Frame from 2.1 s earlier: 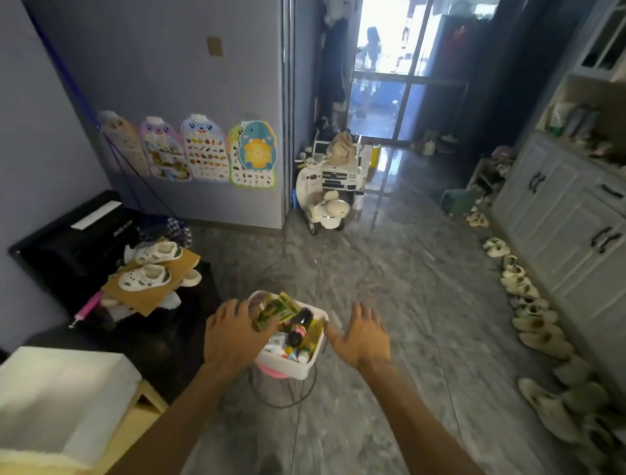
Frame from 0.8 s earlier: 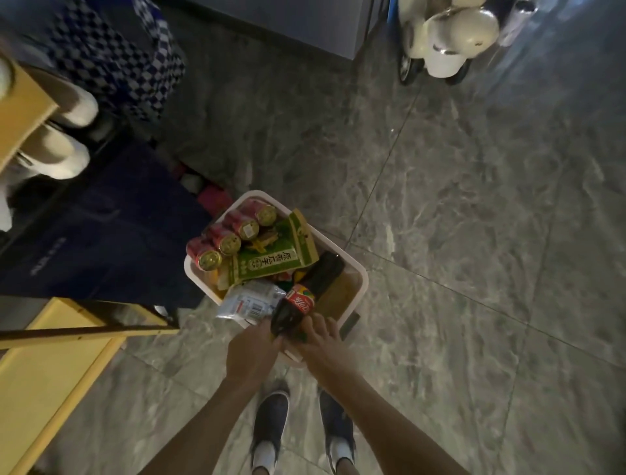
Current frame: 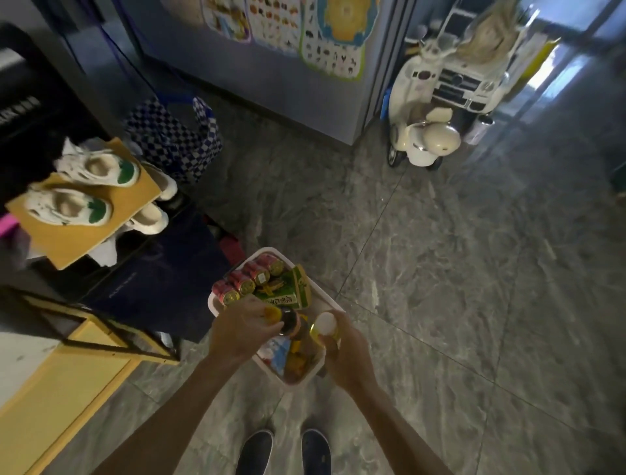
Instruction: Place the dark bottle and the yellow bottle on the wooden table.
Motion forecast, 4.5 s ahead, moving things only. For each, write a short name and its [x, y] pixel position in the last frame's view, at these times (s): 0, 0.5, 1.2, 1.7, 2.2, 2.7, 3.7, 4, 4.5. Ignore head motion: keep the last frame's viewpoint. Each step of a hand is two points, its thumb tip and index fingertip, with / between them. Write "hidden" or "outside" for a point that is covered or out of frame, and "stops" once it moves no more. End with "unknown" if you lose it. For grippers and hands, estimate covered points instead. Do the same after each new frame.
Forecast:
dark cola bottle with yellow cap: [286, 321] [99, 391] outside outside outside outside outside stops
yellow drink bottle with white cap: [322, 331] [217, 322] outside outside outside outside outside stops
left hand: [282, 320]/[273, 319] [90, 370]/[70, 371] unknown
right hand: [321, 329]/[323, 317] [171, 322]/[201, 301] outside outside outside outside outside outside unknown

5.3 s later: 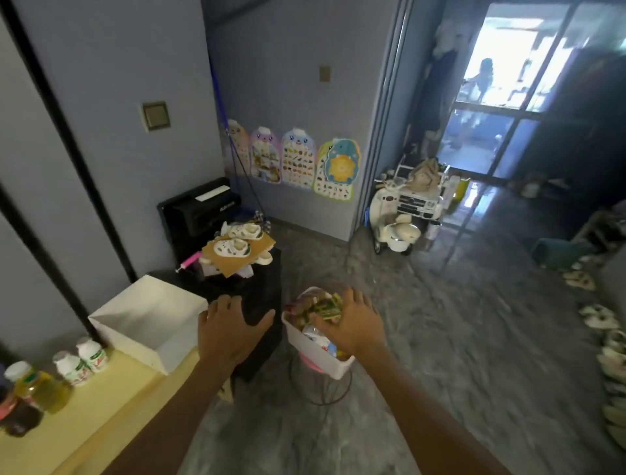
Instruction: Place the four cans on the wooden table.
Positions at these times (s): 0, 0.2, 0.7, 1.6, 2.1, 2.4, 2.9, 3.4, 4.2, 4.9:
pack of four red cans: [301, 306] [301, 306] [301, 306] [301, 306] [304, 302] [307, 284] [271, 271] [181, 346] [58, 388] [80, 399]
left hand: [274, 307]/[238, 299] [303, 302]/[268, 299] [305, 274]/[280, 281] [296, 288]/[282, 310] [297, 303]/[291, 313] [302, 291]/[287, 288] [273, 289]/[247, 290] [183, 381]/[129, 396] [36, 419]/outside [59, 431]/[26, 433]
right hand: [308, 311]/[342, 292] [329, 308]/[358, 287] [321, 275]/[338, 263] [309, 285]/[319, 286] [311, 289]/[320, 293] [317, 277]/[319, 271] [290, 257]/[282, 246] [210, 320]/[195, 300] [82, 367]/[94, 342] [97, 385]/[108, 360]

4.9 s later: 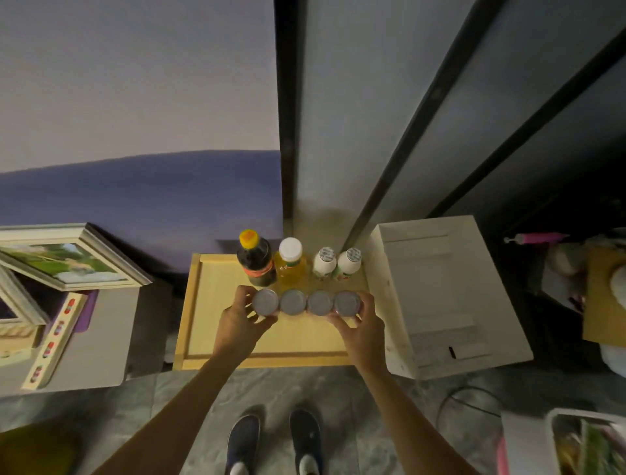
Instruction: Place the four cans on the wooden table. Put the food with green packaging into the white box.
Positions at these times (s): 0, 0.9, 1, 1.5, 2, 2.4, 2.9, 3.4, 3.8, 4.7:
pack of four red cans: [306, 304] [317, 311] stops
large green snack bag: [599, 449] [599, 449] [599, 449] [599, 449] [599, 449] [599, 449] [599, 449] [599, 449] outside outside
left hand: [275, 318]/[257, 297] [310, 326]/[276, 269] [328, 328]/[285, 262] [559, 447]/[460, 273] outside outside outside outside outside/[564, 423] outside/[584, 431]
right hand: [328, 314]/[353, 292] [346, 340]/[393, 283] [378, 342]/[438, 279] outside unknown

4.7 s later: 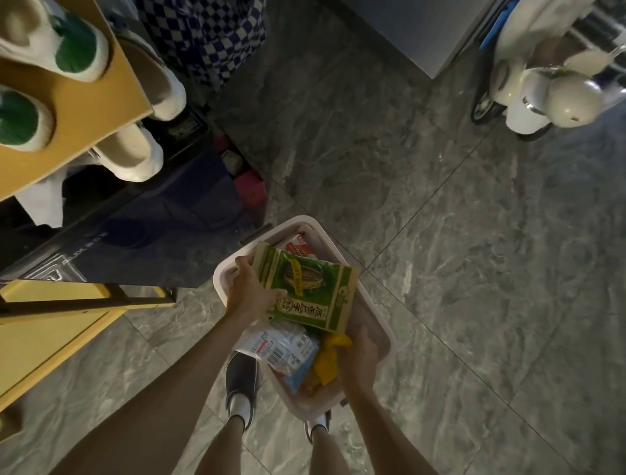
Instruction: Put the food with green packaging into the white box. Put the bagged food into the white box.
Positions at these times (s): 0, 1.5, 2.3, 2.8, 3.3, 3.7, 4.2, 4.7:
large green snack bag: [304, 289] hidden outside outside outside outside stops
yellow snack packet: [331, 356] hidden outside outside outside outside stops

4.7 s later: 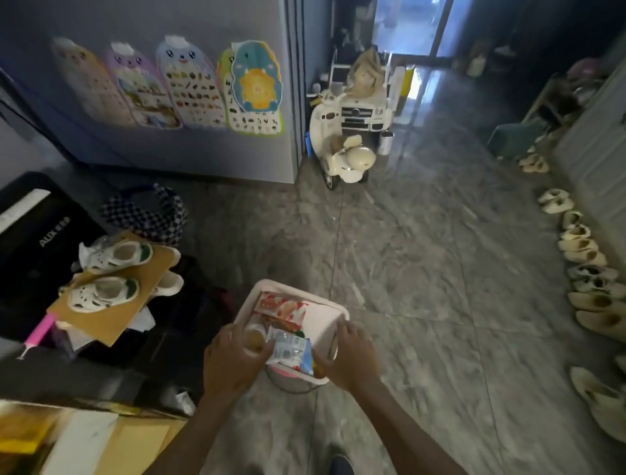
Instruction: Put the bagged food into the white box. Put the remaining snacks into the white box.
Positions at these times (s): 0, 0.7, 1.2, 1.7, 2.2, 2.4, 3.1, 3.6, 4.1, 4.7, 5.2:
white and blue snack bag: [291, 351] [293, 348] [285, 336] [214, 297] outside outside outside outside outside stops
red and white snack packet: [282, 309] [275, 306] [295, 299] [257, 246] [26, 321] outside outside outside outside stops
left hand: [274, 338]/[246, 331] [301, 357]/[283, 324] [292, 347]/[276, 321] [225, 310]/[195, 278] outside outside outside outside outside outside [189, 365]/[167, 336]
right hand: [312, 348]/[340, 325] [278, 325]/[292, 298] [298, 319]/[311, 297] [269, 277]/[287, 245] [58, 351]/[84, 277] outside outside/[3, 397] outside/[3, 417] outside [57, 414]/[129, 348] [264, 378]/[317, 343]

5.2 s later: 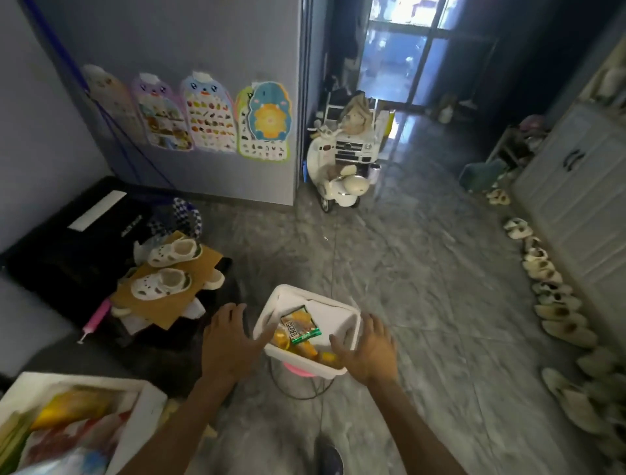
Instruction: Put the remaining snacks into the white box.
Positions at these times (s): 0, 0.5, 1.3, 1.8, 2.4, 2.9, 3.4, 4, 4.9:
clear and yellow snack pack: [281, 338] [281, 338] [282, 343] [288, 304] [285, 270] [156, 347] outside [11, 438] outside
small orange snack packet: [329, 357] [329, 357] [322, 358] [341, 301] [346, 250] [216, 270] [52, 356] [15, 385] [26, 402]
left hand: [275, 322]/[243, 307] [306, 316]/[279, 315] [289, 334]/[280, 328] [290, 298]/[280, 284] [288, 263]/[268, 244] [158, 338]/[115, 325] outside [7, 431]/outside outside
right hand: [331, 334]/[363, 313] [340, 326]/[359, 314] [323, 360]/[327, 358] [333, 307]/[343, 303] [338, 258]/[344, 252] [208, 282]/[214, 270] [46, 378]/[61, 364] [1, 403]/[19, 385] outside/[4, 362]

